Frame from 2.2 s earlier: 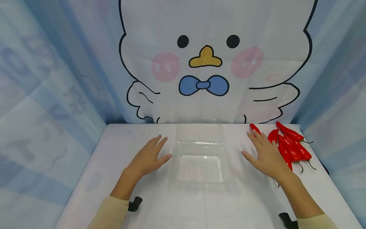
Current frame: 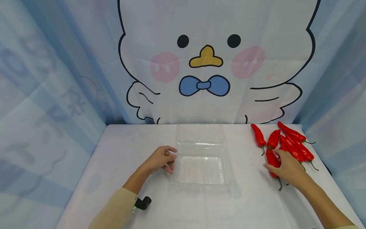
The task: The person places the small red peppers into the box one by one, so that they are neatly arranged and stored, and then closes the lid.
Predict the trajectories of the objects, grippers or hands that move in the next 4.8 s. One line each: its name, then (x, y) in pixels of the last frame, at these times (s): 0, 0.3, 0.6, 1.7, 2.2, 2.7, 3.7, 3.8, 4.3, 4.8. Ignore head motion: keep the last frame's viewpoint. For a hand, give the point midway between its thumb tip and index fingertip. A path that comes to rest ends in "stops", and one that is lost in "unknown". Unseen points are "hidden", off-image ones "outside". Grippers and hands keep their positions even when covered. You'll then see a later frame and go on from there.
red chili pepper: (273, 163) (273, 163) (272, 162) (271, 161) (272, 162) (268, 160) (248, 150) (245, 149) (231, 149) (218, 149)
right hand: (269, 159) (268, 161) (269, 162) (270, 165) (272, 166) (269, 164) (252, 153) (249, 153) (236, 151) (223, 151)

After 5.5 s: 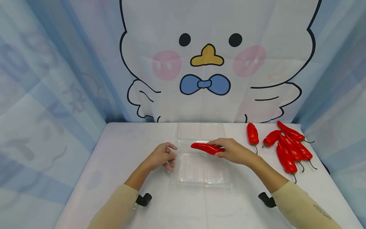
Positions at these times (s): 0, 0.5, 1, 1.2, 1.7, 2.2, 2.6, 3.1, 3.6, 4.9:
red chili pepper: (207, 148) (202, 151) (199, 155) (199, 157) (199, 157) (199, 156) stops
right hand: (212, 150) (207, 153) (205, 156) (205, 157) (205, 157) (204, 157) stops

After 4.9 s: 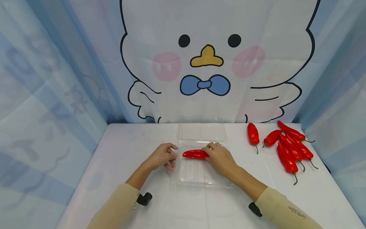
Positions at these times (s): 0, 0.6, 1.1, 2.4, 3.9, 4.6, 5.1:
right hand: (205, 154) (206, 155) (213, 151) (246, 132) (250, 133) stops

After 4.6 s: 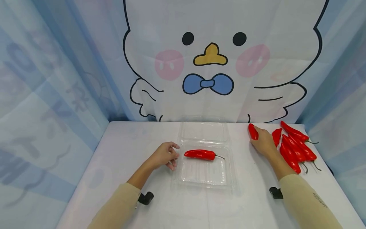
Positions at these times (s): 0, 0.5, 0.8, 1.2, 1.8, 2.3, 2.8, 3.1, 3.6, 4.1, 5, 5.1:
red chili pepper: (253, 132) (252, 131) (251, 131) (251, 130) (243, 133) (234, 138) (222, 142) (215, 146) (209, 150) (205, 153) (202, 160) (202, 161)
right hand: (253, 134) (252, 133) (251, 133) (251, 132) (245, 134) (236, 139) (224, 143) (217, 147) (212, 151) (208, 153) (206, 161) (206, 162)

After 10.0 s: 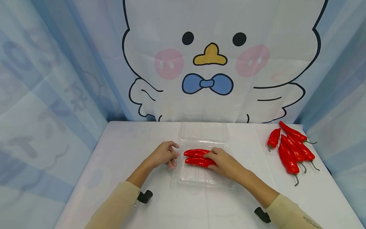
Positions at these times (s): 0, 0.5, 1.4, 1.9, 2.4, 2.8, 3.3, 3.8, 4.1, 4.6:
right hand: (207, 163) (208, 162) (226, 151) (248, 153) (268, 153) (283, 155) (290, 160) stops

